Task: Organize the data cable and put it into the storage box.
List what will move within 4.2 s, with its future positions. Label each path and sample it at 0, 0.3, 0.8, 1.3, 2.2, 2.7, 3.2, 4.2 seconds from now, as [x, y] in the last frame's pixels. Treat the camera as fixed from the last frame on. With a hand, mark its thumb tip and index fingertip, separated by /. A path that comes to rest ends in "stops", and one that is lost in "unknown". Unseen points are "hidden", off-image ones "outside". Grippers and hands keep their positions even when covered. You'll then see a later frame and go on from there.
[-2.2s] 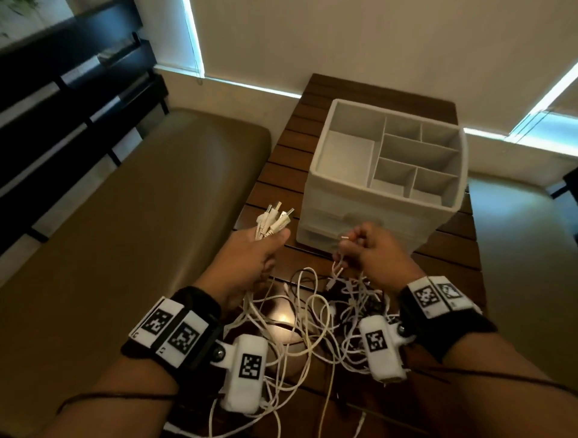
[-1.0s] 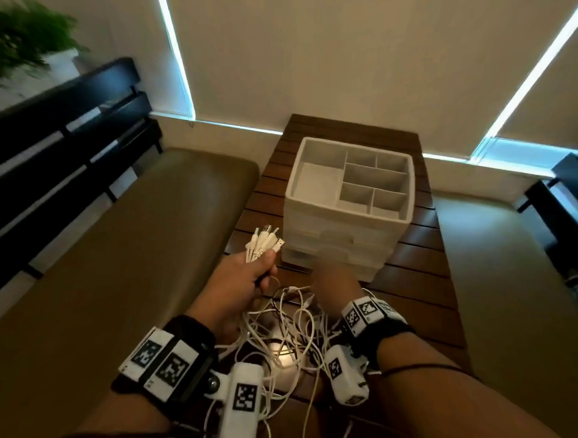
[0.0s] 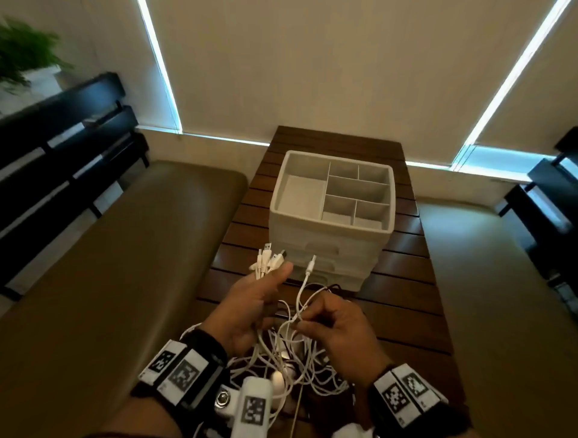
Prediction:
bunch of white data cables: [267, 264] [288, 272] [235, 206] [223, 173] [302, 234] [282, 195] [342, 200] [309, 242]
tangled pile of cables: [312, 361] [310, 380] [310, 333] [328, 319] [341, 330] [332, 330] [316, 324] [342, 303]
left hand: [292, 268]/[280, 281] [308, 282]/[306, 295] [270, 229]/[261, 256] [242, 177]/[229, 215] [309, 241]/[297, 260] [291, 204]/[290, 223] [347, 214]/[344, 233] [320, 265]/[317, 264]
right hand: [297, 326]/[304, 323] [290, 335]/[295, 333] [328, 297]/[333, 300] [337, 265]/[346, 271] [333, 305]/[340, 311] [346, 322]/[350, 316] [316, 301]/[328, 286] [348, 269]/[364, 281]

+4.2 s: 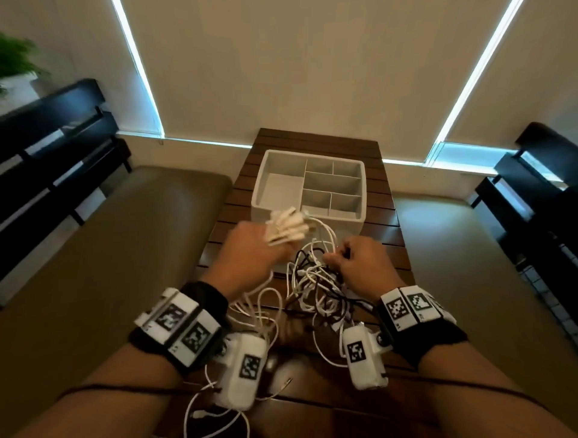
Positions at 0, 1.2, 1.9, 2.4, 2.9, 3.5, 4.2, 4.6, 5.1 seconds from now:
bunch of white data cables: [285, 228] [227, 162] [237, 193] [211, 195] [226, 274] [237, 250] [215, 242] [279, 252] [260, 241]
tangled pile of cables: [316, 282] [331, 311] [331, 311] [289, 338] [286, 332] [312, 322] [338, 361] [331, 377] [288, 365]
white USB cable: hidden hidden [336, 301] [336, 301] [336, 301] [326, 257] [372, 268] [326, 272] [278, 282]
left hand: [296, 249]/[293, 249] [245, 183]/[253, 191] [251, 212]/[232, 229] [217, 210]/[211, 241] [224, 281]/[214, 295] [241, 257]/[245, 271] [234, 251]/[238, 277] [297, 257]/[307, 274] [281, 246]/[285, 268]
right hand: [323, 254]/[338, 264] [335, 226]/[333, 229] [275, 398]/[277, 397] [292, 326]/[288, 327] [291, 304]/[297, 312] [324, 268]/[322, 265] [366, 245]/[371, 248] [316, 280]/[324, 282] [271, 290]/[290, 282]

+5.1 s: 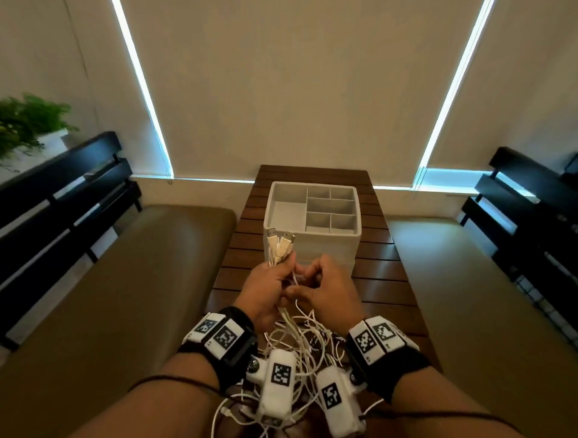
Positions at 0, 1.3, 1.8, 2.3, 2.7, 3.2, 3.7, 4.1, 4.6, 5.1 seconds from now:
bunch of white data cables: [279, 249] [304, 261] [235, 221] [303, 256] [250, 195] [228, 202] [295, 243] [250, 209] [202, 254] [243, 284]
tangled pile of cables: [309, 348] [321, 333] [313, 324] [318, 320] [333, 337] [324, 335] [321, 336] [339, 333] [337, 316] [337, 316]
white USB cable: [295, 282] [318, 278] [280, 262] [290, 255] [299, 249] [282, 254] [292, 253] [300, 252] [288, 331] [266, 376]
left hand: [296, 253]/[301, 269] [309, 273]/[305, 278] [234, 232]/[223, 232] [314, 273]/[305, 274] [261, 207]/[250, 220] [230, 213]/[221, 222] [304, 254]/[302, 254] [264, 218]/[255, 224] [215, 273]/[206, 267] [248, 299]/[241, 301]
right hand: [290, 290]/[305, 281] [315, 286]/[309, 286] [319, 279]/[321, 288] [313, 262]/[307, 263] [333, 291]/[340, 303] [332, 257]/[334, 266] [313, 260]/[311, 262] [334, 287]/[335, 292] [360, 362]/[352, 362] [307, 329]/[299, 328]

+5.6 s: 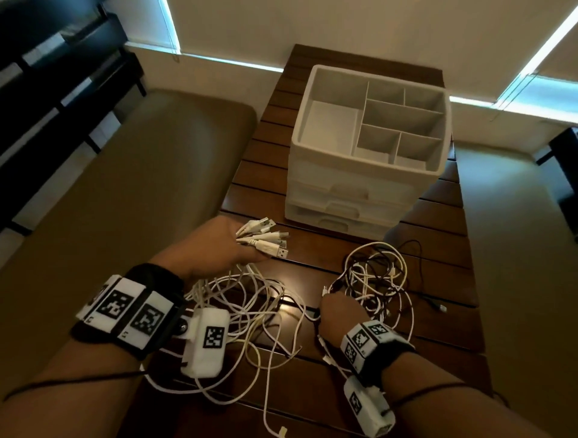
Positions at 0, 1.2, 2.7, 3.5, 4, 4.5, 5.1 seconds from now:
bunch of white data cables: [262, 238] [308, 194] [372, 188] outside [366, 200] [284, 84] [164, 28]
tangled pile of cables: [375, 278] [374, 324] [364, 315] [387, 294] [373, 305] [384, 299] [382, 284]
black data cable: [309, 310] [393, 250] [441, 272] [381, 157] [457, 230] [396, 188] [336, 184]
left hand: [266, 256]/[260, 259] [341, 213]/[327, 230] [384, 212]/[371, 223] outside/[167, 1] [380, 234]/[368, 236] [299, 104]/[285, 129] [187, 40]/[171, 61]
right hand: [324, 314]/[327, 309] [370, 261]/[372, 257] [372, 250]/[370, 257] [402, 232]/[408, 244] [387, 213]/[368, 197] [386, 241]/[382, 243] [401, 219]/[397, 227]

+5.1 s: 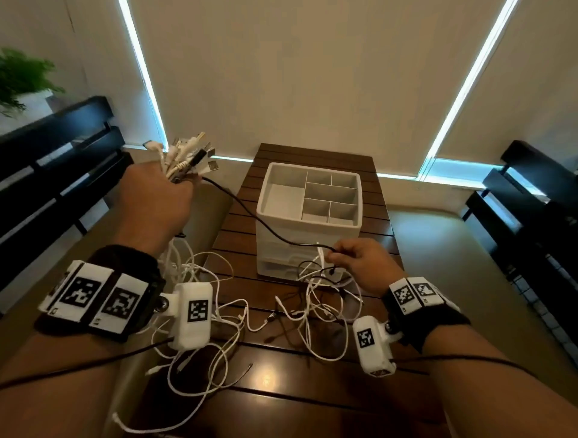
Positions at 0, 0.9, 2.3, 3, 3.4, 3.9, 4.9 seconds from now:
bunch of white data cables: [182, 160] [134, 130] [262, 230] [278, 233] [268, 222] [224, 194] [295, 218]
tangled pile of cables: [323, 303] [304, 304] [304, 304] [304, 304] [304, 304] [304, 304] [301, 315]
black data cable: [264, 224] [193, 232] [258, 301] hidden hidden hidden hidden
thin black USB cable: hidden [339, 324] [324, 255] [292, 232] [288, 257] [280, 265] [305, 227]
left hand: [194, 165]/[183, 173] [161, 138]/[162, 168] [262, 241]/[257, 253] [296, 249]/[293, 252] [285, 230]/[288, 247] [243, 202]/[239, 222] [319, 251]/[301, 235]
right hand: [328, 255]/[327, 261] [331, 384]/[313, 385] [333, 244]/[332, 237] [304, 225]/[298, 229] [287, 272]/[294, 278] [306, 279]/[310, 286] [299, 260]/[296, 261]

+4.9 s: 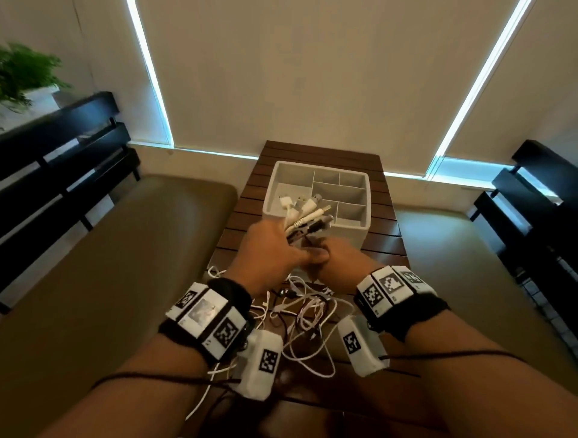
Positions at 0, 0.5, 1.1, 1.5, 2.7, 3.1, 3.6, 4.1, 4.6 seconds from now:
bunch of white data cables: [303, 219] [212, 140] [293, 217] [294, 198] [284, 198] [265, 181] [158, 189] [212, 235] [217, 280]
tangled pile of cables: [309, 321] [325, 314] [312, 310] [323, 315] [299, 342] stops
black data cable: hidden [236, 251] [273, 306] [258, 289] [274, 294] [274, 296] [231, 322] [244, 416] [231, 414]
thin black USB cable: [314, 229] [288, 235] [299, 258] [309, 252] [295, 240] [300, 245] [285, 238] [235, 291] [230, 314]
left hand: [327, 254]/[309, 237] [251, 169]/[240, 171] [304, 244]/[298, 241] [298, 225]/[287, 229] [301, 227]/[291, 227] [278, 211]/[265, 214] [181, 215]/[174, 214] [228, 268]/[214, 264] [225, 302]/[209, 311]
right hand: [306, 263]/[303, 263] [334, 290]/[335, 292] [310, 263]/[306, 266] [319, 277]/[319, 281] [300, 255]/[294, 251] [322, 266]/[324, 270] [394, 254]/[388, 246] [341, 410]/[324, 428] [281, 296]/[289, 304]

